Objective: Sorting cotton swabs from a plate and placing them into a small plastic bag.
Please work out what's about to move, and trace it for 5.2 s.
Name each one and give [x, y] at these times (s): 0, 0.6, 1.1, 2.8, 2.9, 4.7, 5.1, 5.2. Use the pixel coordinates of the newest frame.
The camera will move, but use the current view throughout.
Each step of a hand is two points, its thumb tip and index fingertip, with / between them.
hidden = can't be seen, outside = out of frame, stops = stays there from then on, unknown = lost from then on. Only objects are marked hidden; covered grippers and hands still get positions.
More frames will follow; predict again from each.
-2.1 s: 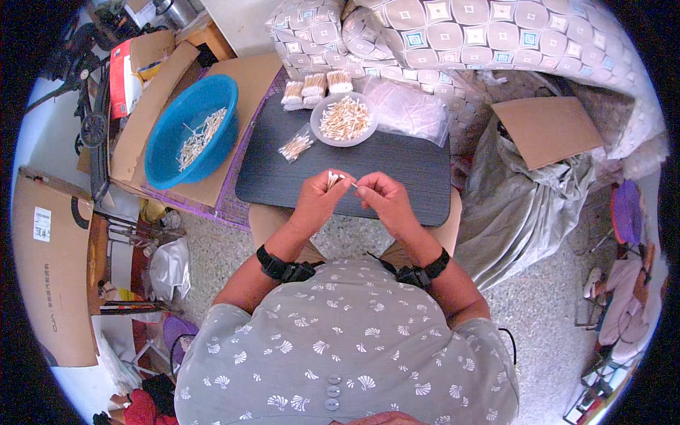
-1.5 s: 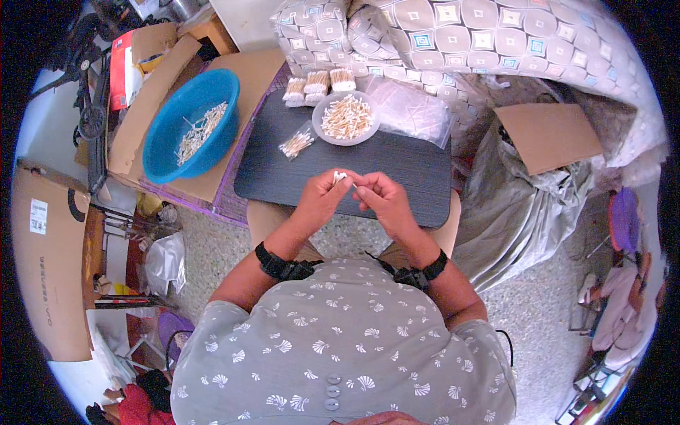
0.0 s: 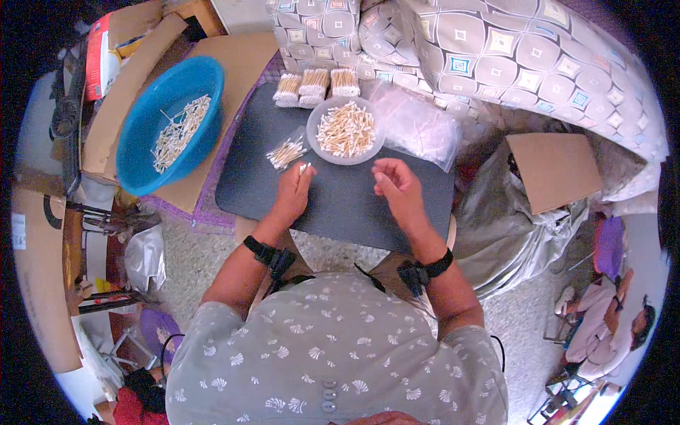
small bunch of cotton swabs: [305, 168] [314, 180] [317, 183] [334, 184] [335, 184] [352, 192] [351, 191] [347, 186]
single cotton swab: hidden hidden hidden [350, 189] [351, 188] [352, 206] [360, 192] [363, 191]
left hand: [310, 169]/[310, 174] [316, 181]/[316, 183] [319, 183]/[318, 183] [340, 188]/[337, 183] [341, 188]/[337, 184] [357, 198]/[350, 194] stops
right hand: [377, 174]/[376, 168] [361, 143]/[357, 131] [356, 141]/[351, 135] [358, 198]/[358, 192] [358, 198]/[358, 192] [361, 190]/[358, 180] [364, 192]/[363, 187] [368, 187]/[367, 185]

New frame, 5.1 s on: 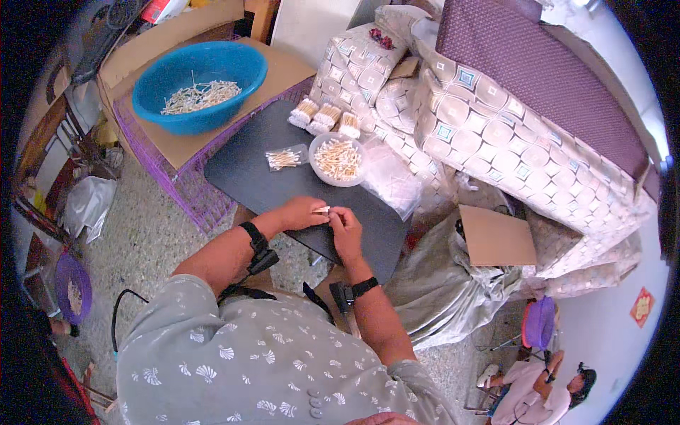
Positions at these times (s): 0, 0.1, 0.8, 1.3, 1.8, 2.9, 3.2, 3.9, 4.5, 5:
small bunch of cotton swabs: [322, 210] [320, 205] [313, 193] [315, 192] [316, 195] [308, 184] stops
left hand: [327, 220]/[320, 214] [326, 216]/[320, 214] [323, 200]/[323, 202] [324, 199]/[325, 202] [324, 200]/[324, 205] [315, 188]/[322, 180] [314, 187]/[319, 175] [315, 190]/[318, 193] stops

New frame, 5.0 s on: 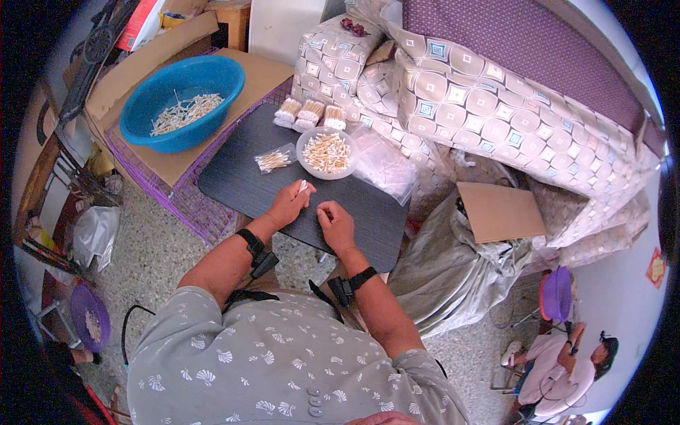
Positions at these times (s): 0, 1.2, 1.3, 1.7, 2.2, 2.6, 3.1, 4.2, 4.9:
right hand: [318, 211]/[321, 209] [320, 211]/[322, 209] [320, 211]/[322, 208] [319, 210]/[321, 209] [319, 212]/[322, 208] [319, 211]/[322, 209] [320, 211]/[321, 209] [319, 211]/[321, 209] [335, 194]/[337, 192]

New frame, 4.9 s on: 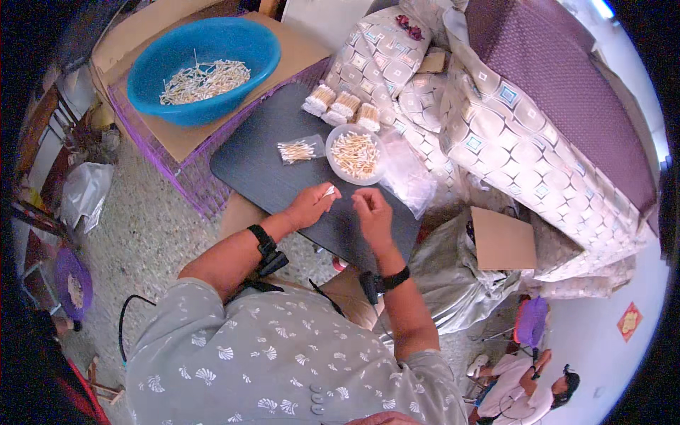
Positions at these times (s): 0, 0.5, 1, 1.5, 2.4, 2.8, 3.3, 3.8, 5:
small bunch of cotton swabs: [329, 191] [329, 195] [328, 195] [329, 196] [327, 185] [328, 190] [328, 189] [320, 187] [317, 186]
right hand: [357, 199]/[359, 196] [365, 147]/[365, 137] [353, 140]/[357, 140] [350, 148]/[353, 147] [351, 188]/[351, 187] [341, 205]/[342, 201] [347, 199]/[349, 195] [343, 201]/[344, 198] [341, 200]/[341, 200]

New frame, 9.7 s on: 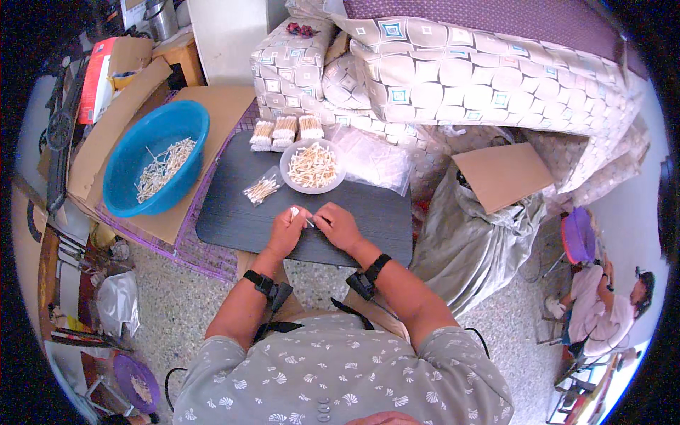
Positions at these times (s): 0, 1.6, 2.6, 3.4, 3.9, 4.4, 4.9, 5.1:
small bunch of cotton swabs: [294, 214] [294, 213] [294, 214] [292, 214] [292, 207] [314, 213] [311, 221] [310, 222]
left hand: [303, 212]/[308, 217] [303, 213]/[309, 217] [304, 213]/[308, 217] [302, 213]/[307, 218] [303, 208]/[308, 219] [320, 219]/[321, 224] [321, 225]/[323, 236] [319, 227]/[322, 237]
right hand: [316, 219]/[319, 219] [317, 219]/[319, 219] [316, 219]/[319, 219] [315, 220]/[318, 220] [317, 215]/[321, 215] [320, 218]/[317, 206] [323, 218]/[321, 218] [322, 223]/[318, 217]

